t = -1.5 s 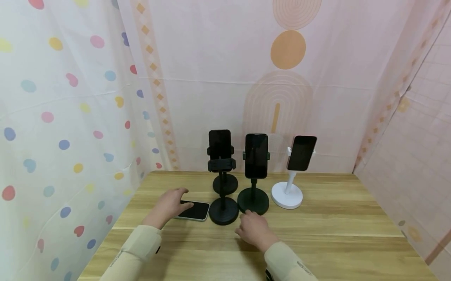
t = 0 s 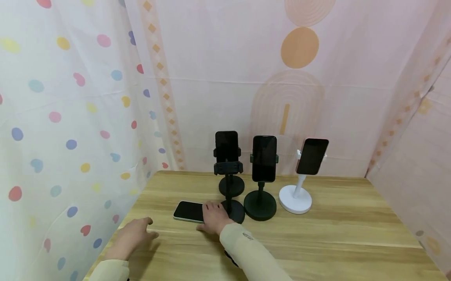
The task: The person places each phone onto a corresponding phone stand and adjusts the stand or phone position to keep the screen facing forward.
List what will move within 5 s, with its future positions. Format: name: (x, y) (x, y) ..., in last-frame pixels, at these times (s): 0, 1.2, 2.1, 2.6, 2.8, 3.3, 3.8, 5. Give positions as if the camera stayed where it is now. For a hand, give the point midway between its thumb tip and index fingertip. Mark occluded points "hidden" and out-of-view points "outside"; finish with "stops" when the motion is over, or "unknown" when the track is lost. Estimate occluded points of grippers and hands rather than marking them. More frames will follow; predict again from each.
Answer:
phone with white case: (193, 212) (195, 229) (203, 209) (204, 204) (203, 203) (202, 199) (202, 195) (210, 185)
left hand: (146, 227) (155, 223) (167, 219) (171, 215) (173, 214) (176, 209) (177, 207) (187, 192)
right hand: (190, 214) (195, 235) (203, 216) (204, 213) (204, 212) (202, 208) (200, 204) (206, 194)

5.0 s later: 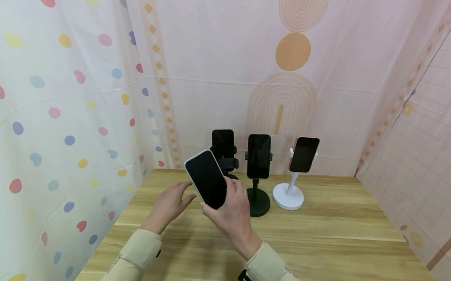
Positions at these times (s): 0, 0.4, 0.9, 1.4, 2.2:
phone with white case: (207, 180) (216, 171) (221, 167) (225, 166) (225, 164)
left hand: (184, 188) (194, 175) (202, 162) stops
right hand: (203, 189) (209, 181) (213, 178) (215, 176) (214, 174)

